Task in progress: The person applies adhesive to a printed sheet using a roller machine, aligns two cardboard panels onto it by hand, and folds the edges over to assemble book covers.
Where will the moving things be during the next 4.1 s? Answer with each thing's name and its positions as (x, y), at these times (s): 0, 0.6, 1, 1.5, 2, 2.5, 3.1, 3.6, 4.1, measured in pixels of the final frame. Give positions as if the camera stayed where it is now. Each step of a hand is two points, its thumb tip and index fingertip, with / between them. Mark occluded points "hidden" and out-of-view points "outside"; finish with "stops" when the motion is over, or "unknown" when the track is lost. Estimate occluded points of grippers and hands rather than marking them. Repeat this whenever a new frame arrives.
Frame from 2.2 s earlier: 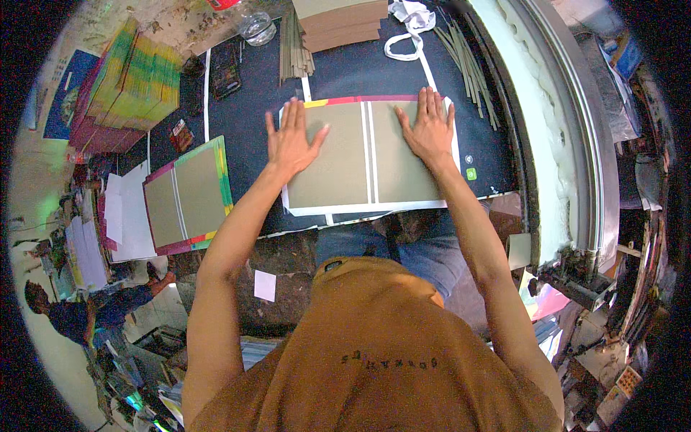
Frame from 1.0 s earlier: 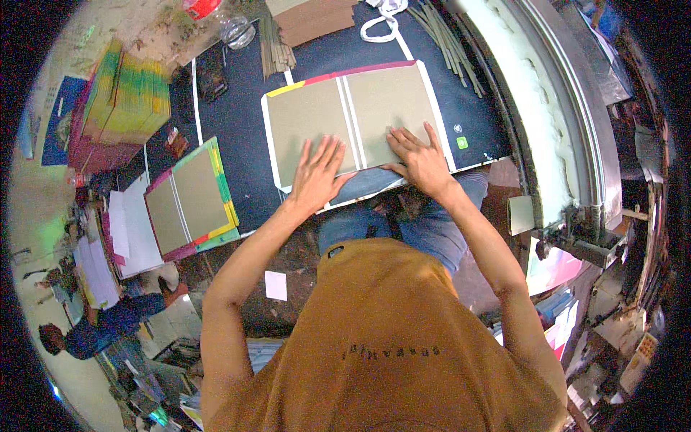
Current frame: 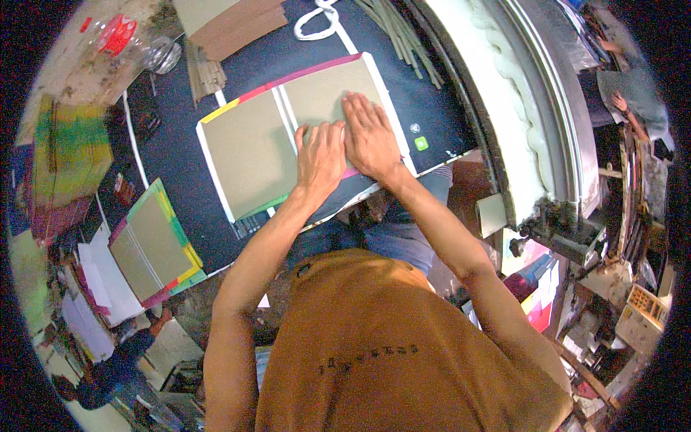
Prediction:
book cover with cardboard panels and colorful folded edges: (294, 132) (292, 132) (292, 132) (292, 132) (292, 132) (292, 132) (294, 144) (312, 160) (315, 160)
left hand: (344, 140)/(340, 127) (281, 165)/(268, 147) (280, 162)/(265, 146) (274, 171)/(264, 152) (305, 144)/(286, 118) (271, 181)/(256, 153) (211, 173)/(183, 166) (258, 167)/(221, 175) (261, 175)/(222, 173)
right hand: (351, 129)/(351, 100) (275, 11)/outside (216, 30)/outside (313, 147)/(322, 108) (323, 139)/(331, 105) (331, 132)/(342, 94) (319, 120)/(336, 75) (264, 111)/(276, 61) (269, 109)/(268, 65)

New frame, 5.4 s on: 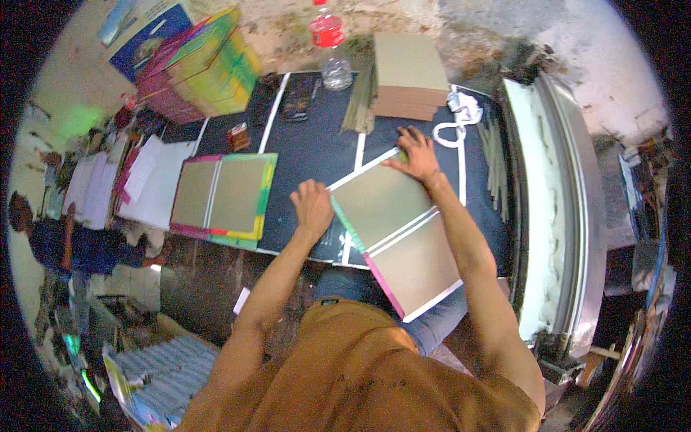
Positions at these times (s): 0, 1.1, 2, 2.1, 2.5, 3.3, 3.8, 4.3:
book cover with cardboard panels and colorful folded edges: (402, 231) (401, 239) (397, 242) (398, 243) (391, 242) (395, 220) (401, 232) (403, 237)
left hand: (326, 189)/(318, 191) (382, 198)/(360, 177) (381, 198)/(365, 173) (378, 205)/(358, 182) (346, 160)/(335, 149) (356, 196)/(335, 196) (383, 190)/(359, 161) (387, 187)/(373, 159)
right hand: (383, 166)/(395, 143) (380, 184)/(382, 164) (382, 179)/(384, 157) (384, 177)/(388, 156) (386, 173)/(390, 159) (389, 218)/(410, 192) (431, 194)/(466, 184) (431, 198)/(459, 183)

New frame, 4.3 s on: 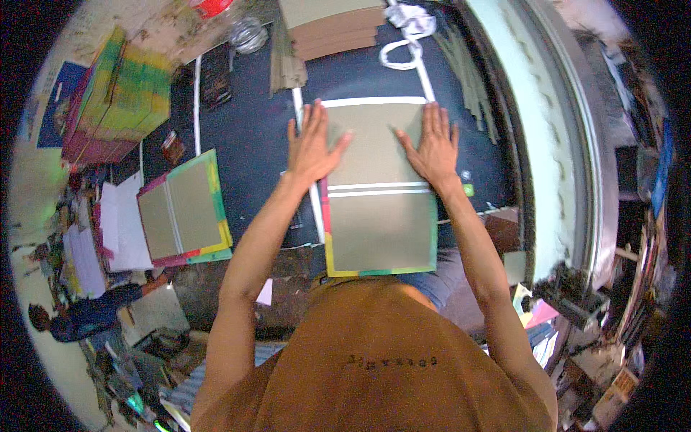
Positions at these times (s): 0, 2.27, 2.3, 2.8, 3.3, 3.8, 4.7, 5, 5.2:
book cover with cardboard panels and colorful folded edges: (380, 189) (383, 204) stops
left hand: (346, 135)/(320, 108) (314, 136)/(304, 132) (313, 136)/(304, 134) (314, 130)/(307, 130) (296, 130)/(311, 126) (315, 126)/(312, 127) (381, 152)/(366, 122) (365, 157)/(349, 132) (361, 153)/(348, 135)
right hand: (401, 131)/(430, 105) (394, 131)/(412, 100) (393, 132)/(411, 100) unknown

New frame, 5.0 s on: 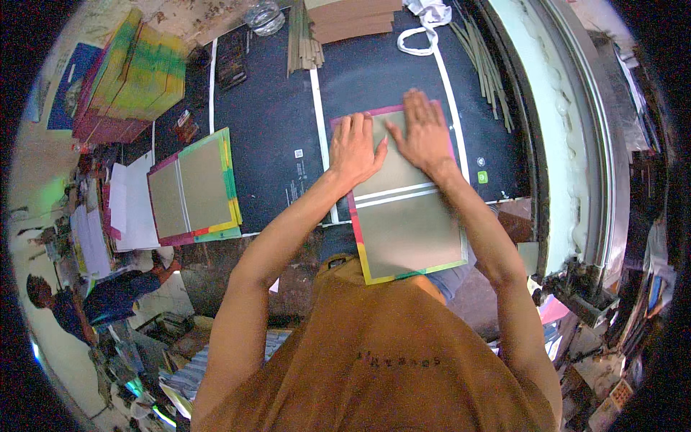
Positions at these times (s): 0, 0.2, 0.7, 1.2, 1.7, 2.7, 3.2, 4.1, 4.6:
book cover with cardboard panels and colorful folded edges: (399, 193) (400, 194) (401, 194) (401, 191) (412, 121) (366, 151) (365, 148) (209, 174) (190, 191)
colorful printed sheet with white back: (548, 306) (548, 306) (548, 306) (548, 306) (548, 306) (548, 306) (548, 306) (548, 306) (540, 318)
left hand: (384, 141)/(369, 116) (381, 137)/(368, 119) (384, 79)/(367, 61) (375, 95)/(364, 101) (239, 117)/(243, 105) (327, 162)/(296, 145) (288, 176)/(288, 179) (151, 193)/(137, 206) (214, 102)/(200, 87)
right hand: (389, 125)/(403, 94) (397, 125)/(406, 99) (429, 136)/(437, 125) (470, 257)/(458, 255) (549, 221)/(529, 212) (356, 210)/(370, 175) (437, 130)/(447, 134) (460, 271)/(463, 267) (515, 292)/(537, 292)

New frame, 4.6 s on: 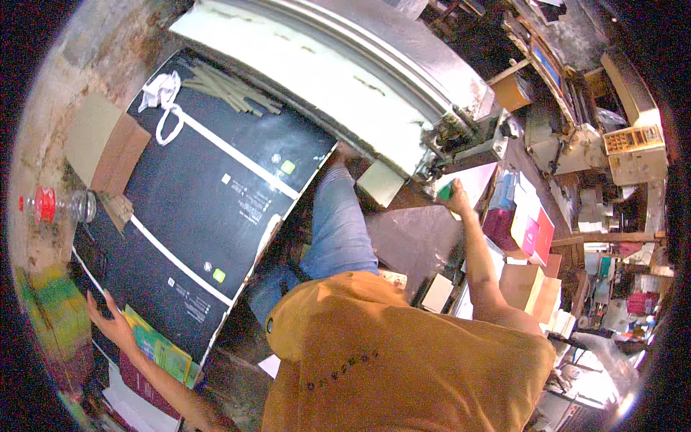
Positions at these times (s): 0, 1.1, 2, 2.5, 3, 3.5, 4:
colorful printed sheet with white back: (466, 186) (377, 24) (365, 23) (296, 70) (109, 185) (188, 229) (183, 235)
grey cardboard panel: (92, 138) (92, 138) (92, 138) (92, 138) (92, 138) (92, 138) (78, 147)
left hand: (100, 307)/(85, 305) (160, 149)/(159, 133) (309, 44)/(312, 53) (210, 129)/(219, 134) (99, 331)/(92, 331) (144, 274)/(124, 267) (95, 183)/(85, 175)
right hand: (428, 193)/(445, 173) (345, 8)/outside (343, 8)/(332, 5) (220, 30)/(211, 29) (196, 80)/(176, 67) (269, 187)/(252, 185) (199, 158)/(178, 131)

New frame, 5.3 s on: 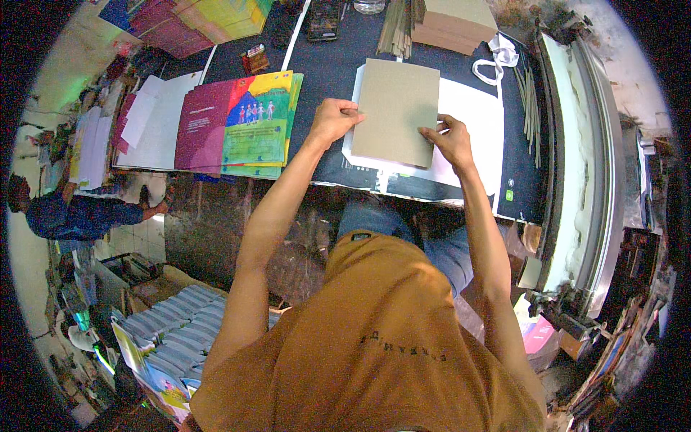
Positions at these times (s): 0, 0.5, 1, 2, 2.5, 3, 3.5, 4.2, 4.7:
narrow cardboard spine strip: hidden hidden hidden hidden hidden hidden hidden (374, 31) (423, 138)
left hand: (363, 117)/(357, 108) (363, 122)/(354, 115) (358, 122)/(351, 112) (356, 122)/(346, 112) (406, 123)/(401, 96) (410, 136)/(409, 110) (410, 115)/(405, 98) (348, 46)/(344, 46) (412, 77)/(412, 64)
right hand: (422, 130)/(432, 121) (418, 134)/(432, 132) (416, 135)/(438, 116) (413, 137)/(430, 120) (446, 159)/(461, 130) (460, 178)/(474, 143) (461, 179)/(477, 144) (477, 137)/(499, 114) (431, 178)/(423, 187)

